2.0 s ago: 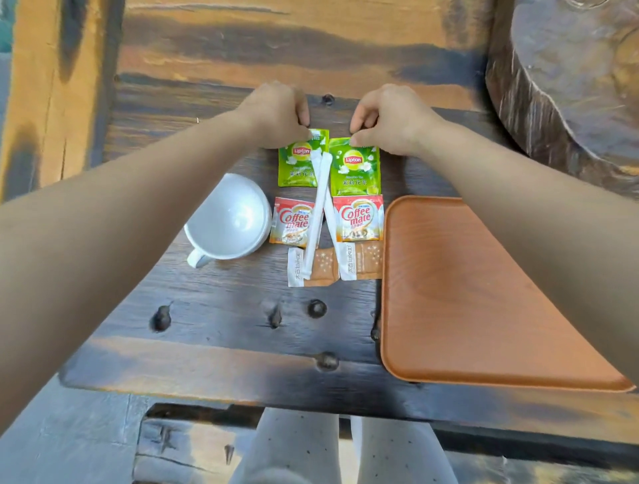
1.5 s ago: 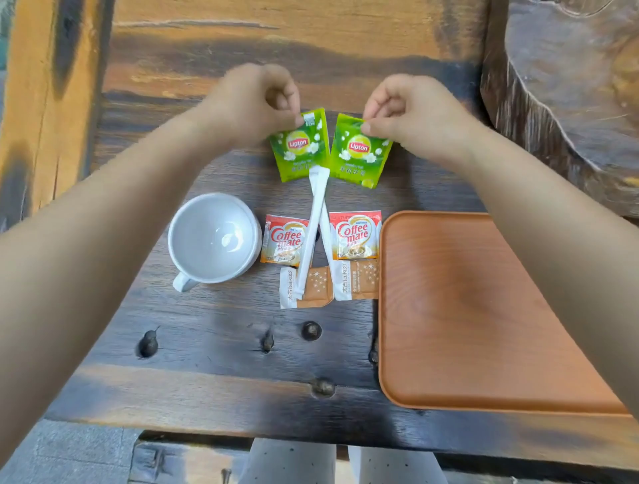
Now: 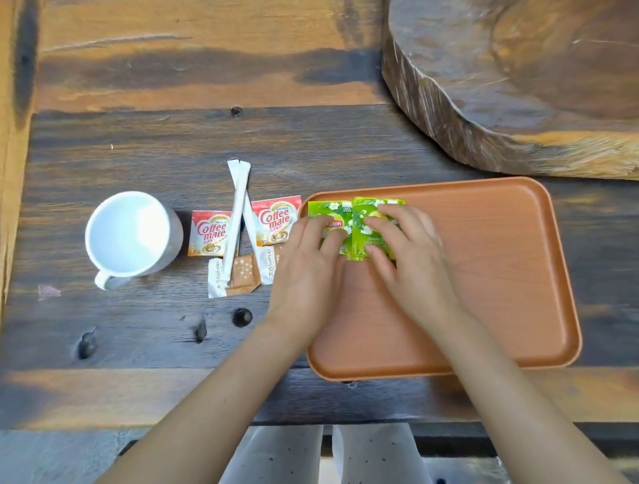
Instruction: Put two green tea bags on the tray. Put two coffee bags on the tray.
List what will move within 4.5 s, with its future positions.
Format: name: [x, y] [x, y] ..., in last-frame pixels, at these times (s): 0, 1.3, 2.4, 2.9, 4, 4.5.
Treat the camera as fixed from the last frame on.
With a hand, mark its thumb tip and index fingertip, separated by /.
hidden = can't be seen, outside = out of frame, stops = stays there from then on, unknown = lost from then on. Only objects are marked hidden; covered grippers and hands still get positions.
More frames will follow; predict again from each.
red and white Coffee-mate packet: [212, 234] [212, 234] [209, 246] [200, 194] [363, 294] [363, 294]
red and white Coffee-mate packet: [276, 220] [276, 220] [282, 195] [334, 188] [403, 297] [404, 288]
left hand: [334, 258]/[336, 238] [293, 206]/[292, 191] [217, 224]/[209, 213] [185, 166]/[193, 164] [368, 315]/[364, 293] [357, 314]/[362, 289]
right hand: [369, 247]/[368, 223] [378, 210]/[369, 198] [285, 190]/[271, 172] [335, 176]/[347, 167] [407, 283]/[407, 263] [391, 304]/[394, 283]

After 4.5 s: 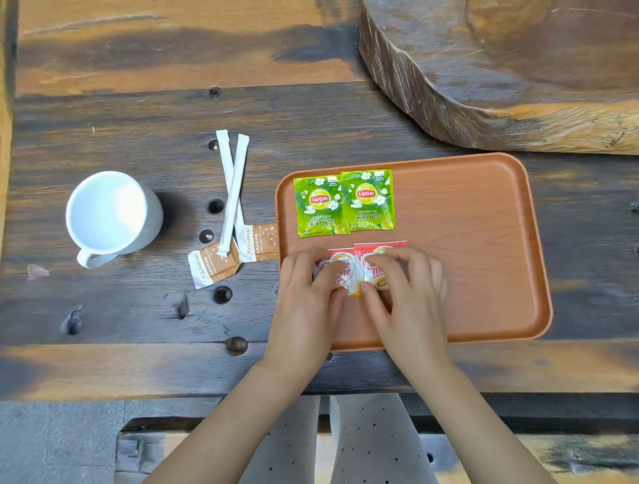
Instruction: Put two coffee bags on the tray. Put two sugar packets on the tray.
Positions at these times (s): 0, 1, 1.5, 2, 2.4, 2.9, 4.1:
brown sugar packet: [214, 263] [218, 261] [194, 266] [275, 290] [324, 305] [344, 321] [348, 319]
brown sugar packet: [258, 242] [254, 243] [233, 239] [310, 224] [384, 254] [407, 298] [383, 321]
left hand: [335, 291]/[340, 266] [205, 268]/[184, 251] [191, 270]/[174, 267] [268, 290]/[258, 277] [321, 311]/[315, 294] [332, 333]/[321, 303] [339, 334]/[344, 317]
right hand: [366, 280]/[371, 260] [273, 240]/[273, 233] [246, 239]/[245, 231] [307, 226]/[304, 209] [387, 254]/[386, 242] [408, 297]/[403, 279] [377, 329]/[374, 310]

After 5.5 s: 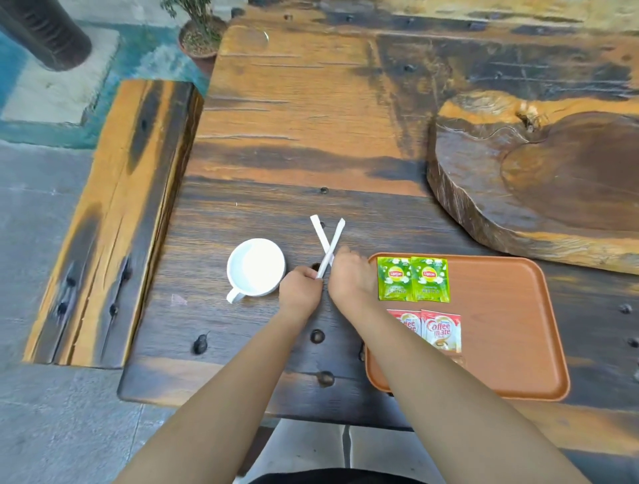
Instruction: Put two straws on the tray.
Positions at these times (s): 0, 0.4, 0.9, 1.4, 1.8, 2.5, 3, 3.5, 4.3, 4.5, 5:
white paper-wrapped straw: [330, 248] [323, 258] [319, 260] [332, 259] [379, 265] [504, 319] [518, 328] [508, 318] [512, 324] [513, 325] [517, 336]
white paper-wrapped straw: [323, 237] [324, 238] [321, 241] [339, 257] [425, 270] [547, 332] [541, 330] [544, 323] [553, 329] [555, 331] [568, 349]
left hand: [320, 282]/[322, 282] [326, 285]/[323, 284] [313, 289]/[316, 289] [325, 284]/[326, 284] [378, 291]/[380, 285] [498, 347]/[497, 338] [500, 356]/[512, 349] [498, 351]/[499, 323] [495, 345]/[488, 316] [495, 346]/[488, 316] [437, 320]/[428, 293]
right hand: [342, 259]/[343, 256] [338, 264]/[343, 257] [341, 259]/[341, 251] [344, 265]/[339, 269] [416, 280]/[416, 267] [528, 337]/[532, 333] [527, 336]/[526, 332] [532, 344]/[521, 323] [541, 348]/[526, 322] [542, 349]/[527, 323] [557, 329]/[555, 320]

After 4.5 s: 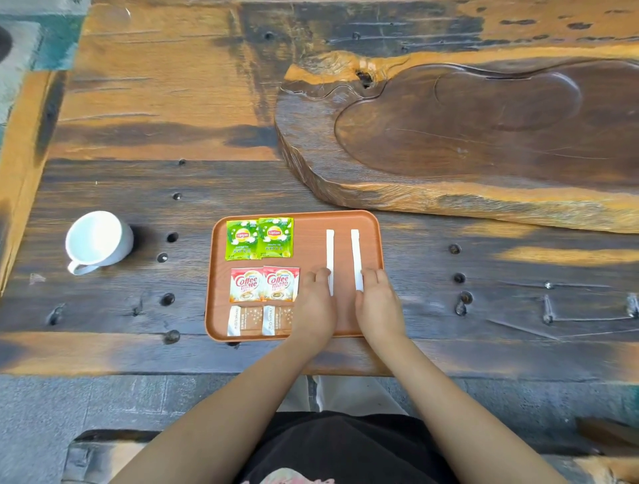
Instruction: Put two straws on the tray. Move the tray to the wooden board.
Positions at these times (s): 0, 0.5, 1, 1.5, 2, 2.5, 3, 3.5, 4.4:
white paper-wrapped straw: [330, 270] [505, 124] stops
white paper-wrapped straw: [357, 270] [537, 127] stops
orange-brown rectangular tray: [297, 274] [297, 274] [299, 278] [295, 286] [299, 270] [391, 200] [471, 134] [467, 133] [460, 140]
left hand: [324, 292]/[325, 266] [262, 272]/[259, 249] [207, 289]/[212, 280] [196, 286]/[202, 286] [192, 266]/[203, 258] [275, 207]/[285, 191] [369, 136]/[376, 123] [384, 126]/[395, 115] [386, 133]/[383, 121]
right hand: [369, 291]/[363, 270] [381, 271]/[388, 264] [383, 286]/[383, 280] [379, 302]/[379, 295] [393, 292]/[393, 284] [499, 210]/[502, 204] [581, 134]/[581, 128] [566, 130]/[563, 127] [564, 130]/[558, 128]

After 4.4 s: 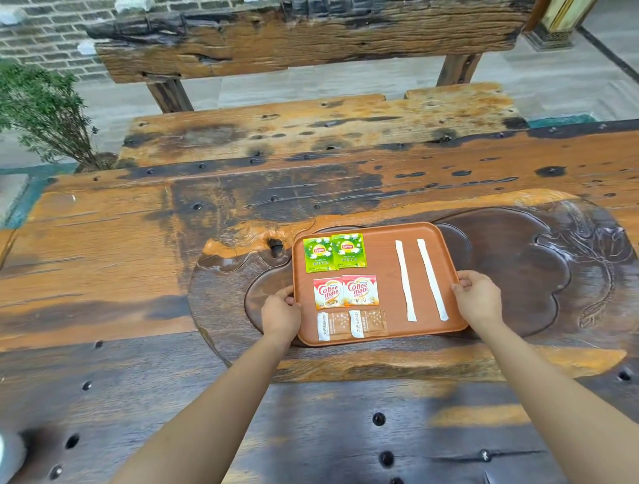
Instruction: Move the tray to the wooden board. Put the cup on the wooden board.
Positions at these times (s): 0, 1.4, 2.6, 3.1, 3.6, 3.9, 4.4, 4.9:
orange-brown rectangular tray: [377, 283] [394, 264] stops
white cup with handle: [9, 456] [9, 456] [9, 456] [7, 446] [117, 384] [198, 336] [268, 302] [274, 287]
left hand: [294, 302]/[293, 285] [178, 448]/[164, 419] outside outside [71, 431]/[71, 443] [152, 373]/[150, 383] [229, 323]/[228, 331] [235, 301]/[235, 309]
right hand: [458, 283]/[454, 278] [266, 389]/[259, 375] [176, 423]/[185, 380] [175, 425]/[184, 380] [221, 434]/[218, 397] [264, 433]/[269, 394] [262, 436]/[278, 397] [262, 436]/[279, 397]

